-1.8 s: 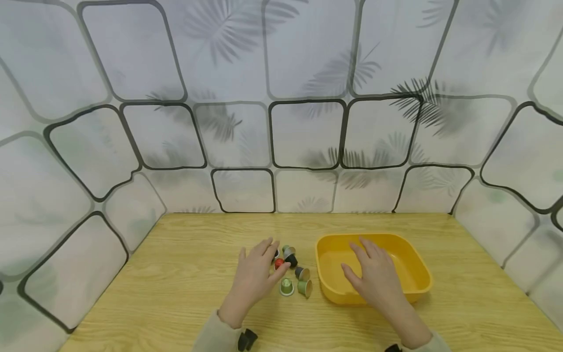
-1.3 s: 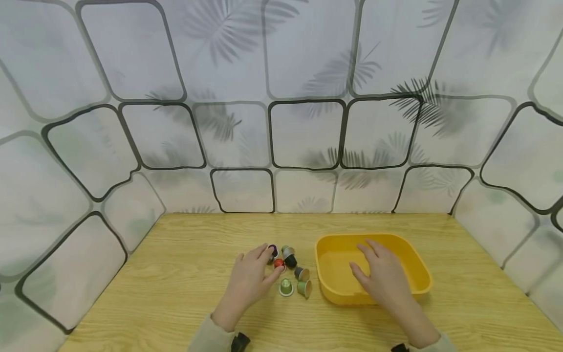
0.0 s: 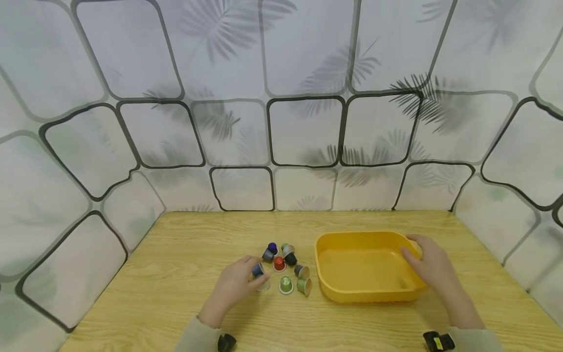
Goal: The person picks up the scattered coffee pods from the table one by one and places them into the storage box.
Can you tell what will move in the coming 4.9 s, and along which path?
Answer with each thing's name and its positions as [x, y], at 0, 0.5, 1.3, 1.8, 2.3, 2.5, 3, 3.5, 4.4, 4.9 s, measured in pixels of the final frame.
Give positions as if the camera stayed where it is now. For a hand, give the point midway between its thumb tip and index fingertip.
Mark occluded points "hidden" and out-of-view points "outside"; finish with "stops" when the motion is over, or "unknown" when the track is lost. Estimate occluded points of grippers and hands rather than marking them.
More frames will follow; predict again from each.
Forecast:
left hand: [265, 267] [265, 271] [267, 276] [264, 280] stops
right hand: [403, 241] [410, 244] [417, 249] [417, 251] [416, 253] [416, 254] [416, 255] [419, 257] stops

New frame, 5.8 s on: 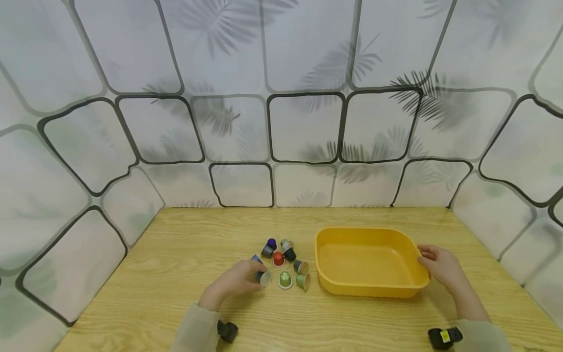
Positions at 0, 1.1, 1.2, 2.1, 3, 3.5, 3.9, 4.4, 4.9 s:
dark blue coffee pod: [263, 279] [261, 282] [261, 282] [260, 266] [283, 253] [295, 250] [307, 251] [321, 250] [336, 250]
left hand: [266, 279] [264, 282] [263, 282] [265, 265] [289, 255] [302, 252] [313, 252] [326, 251] [342, 253]

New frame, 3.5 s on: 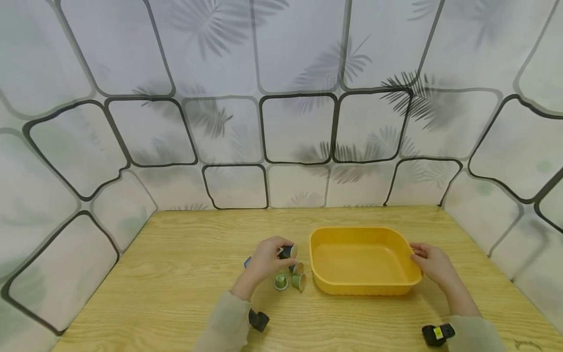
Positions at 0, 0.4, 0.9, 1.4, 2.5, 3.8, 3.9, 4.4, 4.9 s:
dark blue coffee pod: [289, 251] [302, 251] [316, 250] [330, 250] [362, 255] [389, 266] [390, 266] [389, 268] [387, 270]
left hand: [297, 253] [308, 252] [321, 251] [337, 253] [369, 259] [390, 273] [389, 273] [389, 277] [386, 280]

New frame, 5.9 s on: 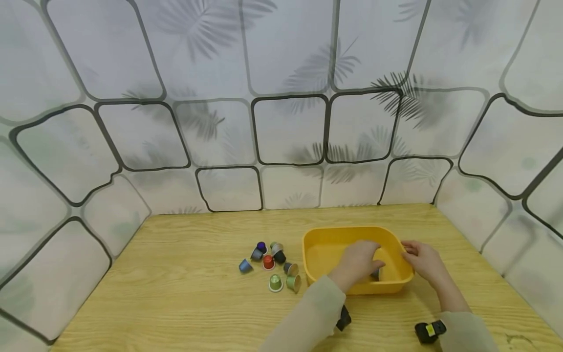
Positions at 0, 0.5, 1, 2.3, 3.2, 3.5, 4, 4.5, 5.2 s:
left hand: [382, 256] [355, 246] [303, 252] [258, 251] [248, 252] [249, 256] [251, 265] [252, 268] [250, 273]

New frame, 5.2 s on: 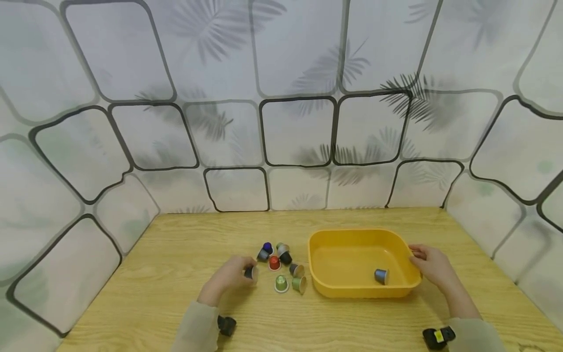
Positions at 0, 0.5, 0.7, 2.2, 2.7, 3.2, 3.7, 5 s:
blue coffee pod: [251, 273] [250, 274] [250, 274] [251, 278] [252, 271] [253, 254] [251, 246] [285, 244]
left hand: [256, 274] [254, 275] [255, 275] [257, 278] [257, 274] [257, 252] [256, 243] [289, 243]

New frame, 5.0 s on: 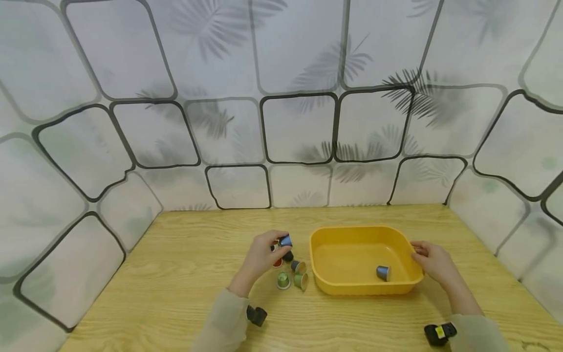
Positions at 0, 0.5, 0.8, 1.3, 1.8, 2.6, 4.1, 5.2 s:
blue coffee pod: [286, 242] [307, 242] [315, 242] [325, 246] [333, 251] [357, 261] [361, 276] [360, 277]
left hand: [290, 241] [312, 241] [320, 241] [329, 246] [338, 251] [361, 262] [364, 275] [362, 275]

